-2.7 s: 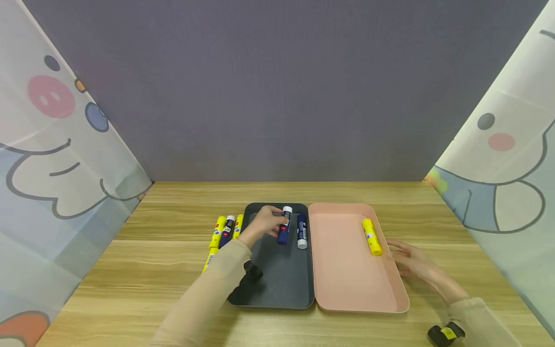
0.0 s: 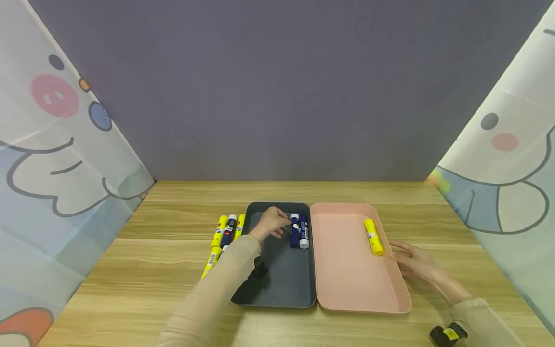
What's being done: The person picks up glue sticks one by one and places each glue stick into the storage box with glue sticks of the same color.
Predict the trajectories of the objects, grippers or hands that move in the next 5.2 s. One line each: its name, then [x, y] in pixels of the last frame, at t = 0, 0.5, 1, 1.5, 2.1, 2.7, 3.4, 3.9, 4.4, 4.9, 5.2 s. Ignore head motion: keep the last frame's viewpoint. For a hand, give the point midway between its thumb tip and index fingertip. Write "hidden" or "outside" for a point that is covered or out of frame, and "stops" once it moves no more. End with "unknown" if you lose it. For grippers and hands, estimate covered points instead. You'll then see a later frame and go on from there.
left hand: [288, 223] [288, 226] [280, 232] [262, 232] [239, 232] [218, 242] [207, 252] [204, 259] [205, 263] stops

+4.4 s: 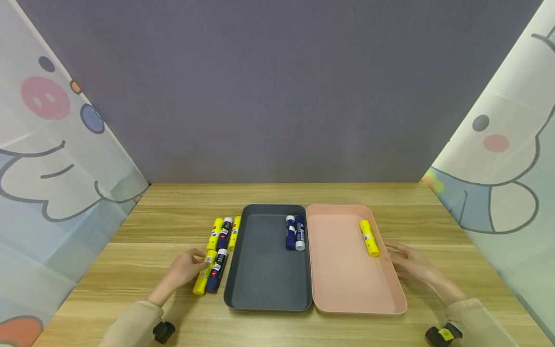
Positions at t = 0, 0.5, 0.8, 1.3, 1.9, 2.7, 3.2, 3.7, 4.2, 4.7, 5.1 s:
yellow glue stick: [205, 273] [206, 272] [206, 271] [204, 269] [204, 267] [206, 259] [217, 248] [233, 239] [250, 231] [271, 226] [287, 226]
left hand: [200, 267] [203, 267] [202, 267] [201, 264] [198, 262] [202, 253] [214, 242] [231, 231] [249, 222] [270, 217] [287, 217]

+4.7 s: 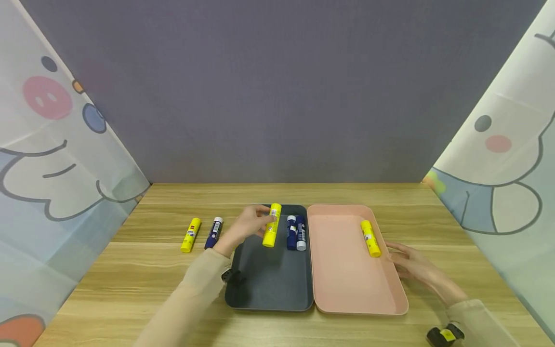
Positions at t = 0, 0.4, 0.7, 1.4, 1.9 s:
yellow glue stick: [272, 226] [289, 225] [299, 225] [320, 223] [334, 225]
left hand: [272, 217] [288, 217] [300, 218] [321, 215] [337, 218]

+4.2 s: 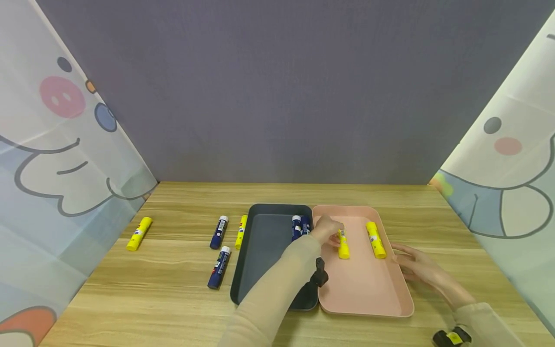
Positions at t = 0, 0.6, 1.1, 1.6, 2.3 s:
yellow glue stick: [343, 242] [321, 242] stops
left hand: [343, 231] [349, 225] [351, 224] [339, 228] [300, 229]

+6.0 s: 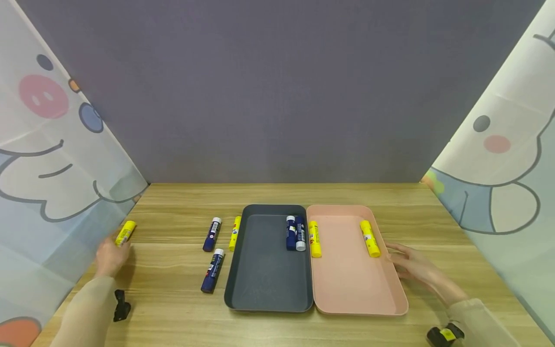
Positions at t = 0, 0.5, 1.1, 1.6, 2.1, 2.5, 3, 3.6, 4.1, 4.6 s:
yellow glue stick: [125, 234] [125, 235] [127, 235] [131, 233] [145, 224] [157, 221] [173, 216] [200, 211] [223, 208] [242, 210]
left hand: [108, 246] [108, 249] [111, 250] [113, 248] [129, 235] [143, 231] [162, 225] [189, 218] [212, 215] [232, 216]

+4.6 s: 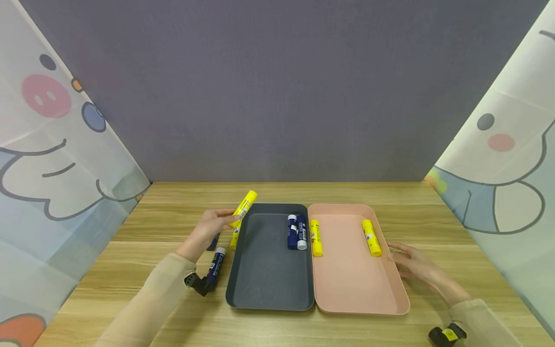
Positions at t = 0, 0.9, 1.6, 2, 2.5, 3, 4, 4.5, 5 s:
yellow glue stick: [243, 209] [280, 212] [310, 218] [323, 220] [332, 224] [337, 230] [339, 238] [340, 242] [354, 253]
left hand: [234, 215] [275, 219] [307, 224] [320, 225] [332, 230] [337, 236] [337, 242] [339, 248] [341, 250]

